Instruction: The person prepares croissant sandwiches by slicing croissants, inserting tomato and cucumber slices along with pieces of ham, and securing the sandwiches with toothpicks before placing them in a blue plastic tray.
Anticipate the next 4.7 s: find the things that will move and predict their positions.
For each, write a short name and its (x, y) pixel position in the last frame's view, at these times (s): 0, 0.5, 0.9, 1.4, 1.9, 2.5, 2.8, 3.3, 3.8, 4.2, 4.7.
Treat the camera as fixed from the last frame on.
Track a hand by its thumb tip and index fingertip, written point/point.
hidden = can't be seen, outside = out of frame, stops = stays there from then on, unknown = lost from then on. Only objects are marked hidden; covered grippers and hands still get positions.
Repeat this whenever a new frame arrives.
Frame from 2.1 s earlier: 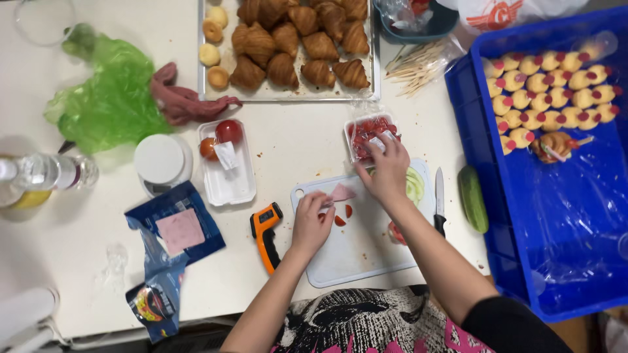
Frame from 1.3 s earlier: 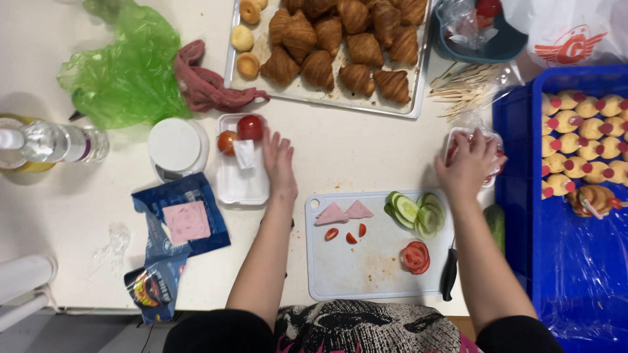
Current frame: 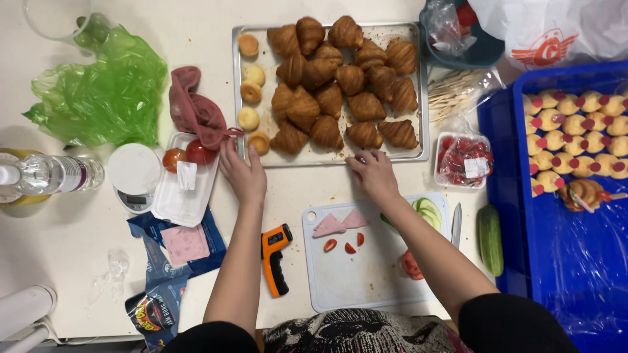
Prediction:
metal baking tray of croissants: (331, 93) (341, 130) (339, 134) stops
small croissant: (289, 138) (289, 138) (288, 155) (359, 277) (342, 271) (344, 293) (342, 287) (339, 286) (332, 285) (329, 290) (331, 290)
left hand: (252, 148)/(232, 139) (312, 209)/(299, 192) (297, 184)/(289, 150) (363, 330)/(360, 303) (334, 317)/(332, 275) (349, 345)/(338, 296) (346, 329)/(334, 283) (340, 332)/(333, 281) (313, 310)/(328, 280) (315, 301)/(327, 278) (329, 307)/(331, 277)
right hand: (355, 174)/(349, 161) (366, 216)/(363, 197) (383, 285)/(383, 270) (382, 329)/(381, 289) (360, 336)/(368, 320) (354, 335)/(362, 295) (350, 321)/(360, 289) (347, 320)/(354, 285) (338, 319)/(351, 280) (336, 325)/(346, 311) (341, 327)/(348, 307)

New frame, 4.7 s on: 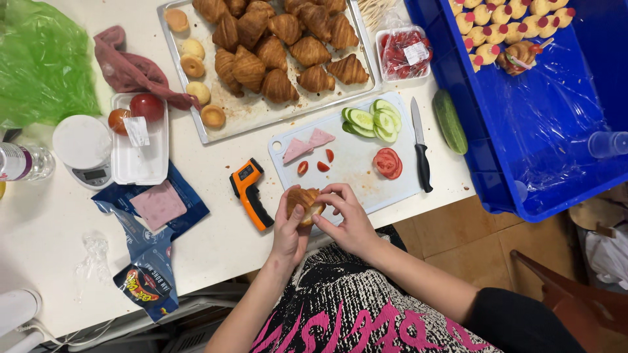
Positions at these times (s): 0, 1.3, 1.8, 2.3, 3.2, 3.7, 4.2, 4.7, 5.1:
cherry tomato wedge: (323, 167) (323, 167) (323, 167) (323, 167) (324, 160) (331, 161) (385, 183) (390, 191) (392, 189)
bamboo toothpick: hidden hidden hidden hidden hidden (377, 178) (406, 194) (414, 199) (411, 198)
bamboo toothpick: hidden hidden hidden hidden (446, 140) (459, 139) stops
left hand: (299, 205)/(298, 187) (327, 160)/(322, 151) (327, 146)/(322, 137) (339, 143)/(334, 135) (320, 167)/(318, 160) (332, 167)/(326, 164) (381, 196)/(375, 192) (390, 204)/(380, 175) (389, 200)/(385, 183)
right hand: (315, 219)/(317, 200) (364, 13)/(355, 7) (380, 13)/(374, 15) outside (450, 139)/(447, 137) (381, 181)/(370, 185) (405, 195)/(401, 191) (414, 202)/(408, 198) (412, 200)/(408, 197)

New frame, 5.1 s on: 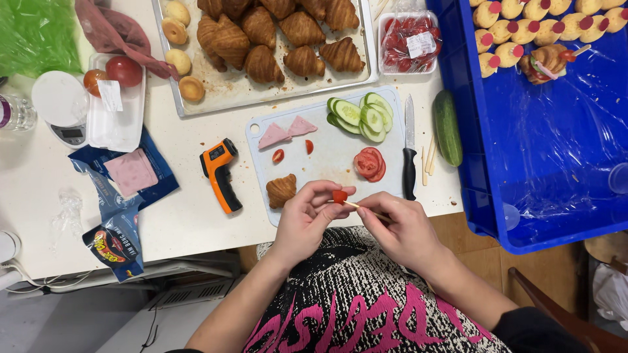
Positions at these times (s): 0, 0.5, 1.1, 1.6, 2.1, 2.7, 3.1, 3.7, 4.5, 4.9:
cherry tomato wedge: (339, 196) (336, 206) (336, 211) (335, 216) (338, 218) (342, 221) (339, 216) (347, 214) (375, 184) (393, 185)
bamboo toothpick: (363, 209) (356, 216) (355, 218) (349, 221) (346, 223) (357, 224) (354, 218) (358, 218) (385, 182) (393, 185)
left hand: (338, 206)/(340, 188) (341, 220)/(346, 196) (341, 224)/(344, 200) (336, 226)/(343, 205) (338, 228)/(343, 207) (345, 231)/(348, 208) (341, 227)/(344, 206) (347, 224)/(350, 206) (305, 180)/(300, 163) (279, 155)/(270, 138)
right hand: (362, 212)/(361, 207) (362, 222)/(359, 214) (361, 224)/(359, 217) (355, 230)/(356, 222) (354, 235)/(352, 223) (351, 231)/(351, 227) (369, 225)/(365, 219) (368, 225)/(361, 220) (382, 187)/(385, 187) (396, 179)/(402, 193)

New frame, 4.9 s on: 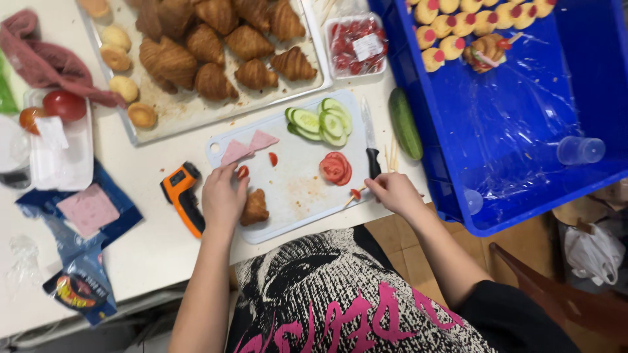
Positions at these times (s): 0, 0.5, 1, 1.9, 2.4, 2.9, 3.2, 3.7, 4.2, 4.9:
cherry tomato wedge: (242, 173) (246, 177) (279, 189) (296, 229) (283, 299) outside outside outside hidden hidden
bamboo toothpick: (387, 160) (389, 167) (387, 171) (321, 247) (305, 282) (305, 282) (305, 282) (305, 282) (305, 282) (291, 196)
left hand: (247, 179)/(235, 164) (246, 177)/(242, 168) (277, 188)/(276, 168) (302, 219)/(300, 189) (286, 180)/(283, 159) unknown
right hand: (367, 185)/(375, 197) (387, 177)/(398, 173) (393, 173)/(394, 174) (341, 209)/(332, 201) (328, 182)/(326, 167) unknown

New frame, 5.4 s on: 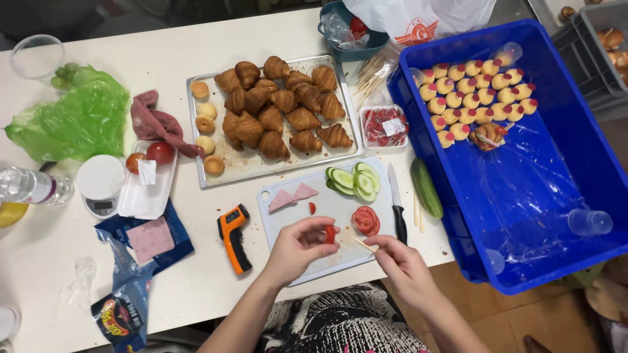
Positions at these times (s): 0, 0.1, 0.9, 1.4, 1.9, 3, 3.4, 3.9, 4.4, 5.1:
cherry tomato wedge: (330, 233) (344, 239) (368, 244) (346, 242) (345, 245) (353, 254) (358, 255) (361, 251) (422, 240) (387, 238)
bamboo toothpick: (362, 244) (371, 246) (398, 248) (362, 244) (359, 244) (364, 250) (367, 252) (372, 250) (427, 244) (394, 232)
left hand: (332, 248)/(333, 224) (346, 255)/(348, 228) (376, 259)/(373, 235) (349, 253)/(352, 228) (348, 254)/(353, 238) (356, 260)/(359, 247) (358, 266)/(363, 248) (362, 263)/(366, 244) (344, 234)/(340, 218) (346, 239)/(342, 227)
right hand: (375, 254)/(366, 247) (385, 253)/(376, 248) (397, 259)/(394, 252) (372, 256)/(369, 250) (370, 258)/(366, 252) (363, 262)/(366, 253) (367, 265)/(371, 257) (375, 267)/(380, 260) (425, 250)/(424, 248) (395, 237)/(394, 230)

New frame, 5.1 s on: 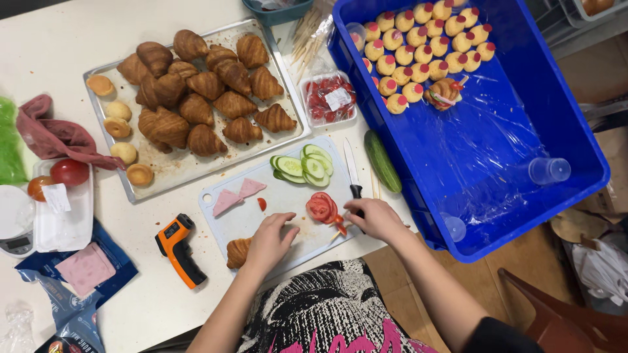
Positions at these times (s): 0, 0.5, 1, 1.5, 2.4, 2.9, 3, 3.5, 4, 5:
cherry tomato wedge: (262, 204) (260, 204) (260, 205) (265, 202) (246, 244) (254, 254) (256, 252) (257, 257) (262, 255) (265, 252)
bamboo toothpick: (375, 184) (375, 184) (379, 195) (323, 217) (273, 261) (264, 275) (264, 273) (269, 274) stops
left hand: (295, 229)/(291, 216) (265, 215)/(255, 197) (263, 211)/(260, 202) (269, 203)/(265, 194) (240, 234)/(260, 215) (248, 245)/(265, 222) (251, 246)/(265, 222) (261, 251)/(268, 225) (259, 247)/(277, 229) (260, 247)/(281, 231)
right hand: (348, 218)/(347, 209) (370, 202)/(377, 198) (382, 207)/(385, 209) (330, 219)/(320, 219) (300, 253)/(293, 252) (290, 264)/(289, 260) (290, 264)/(288, 260) (295, 267)/(293, 258) (295, 268)/(292, 260) (294, 270)/(290, 263)

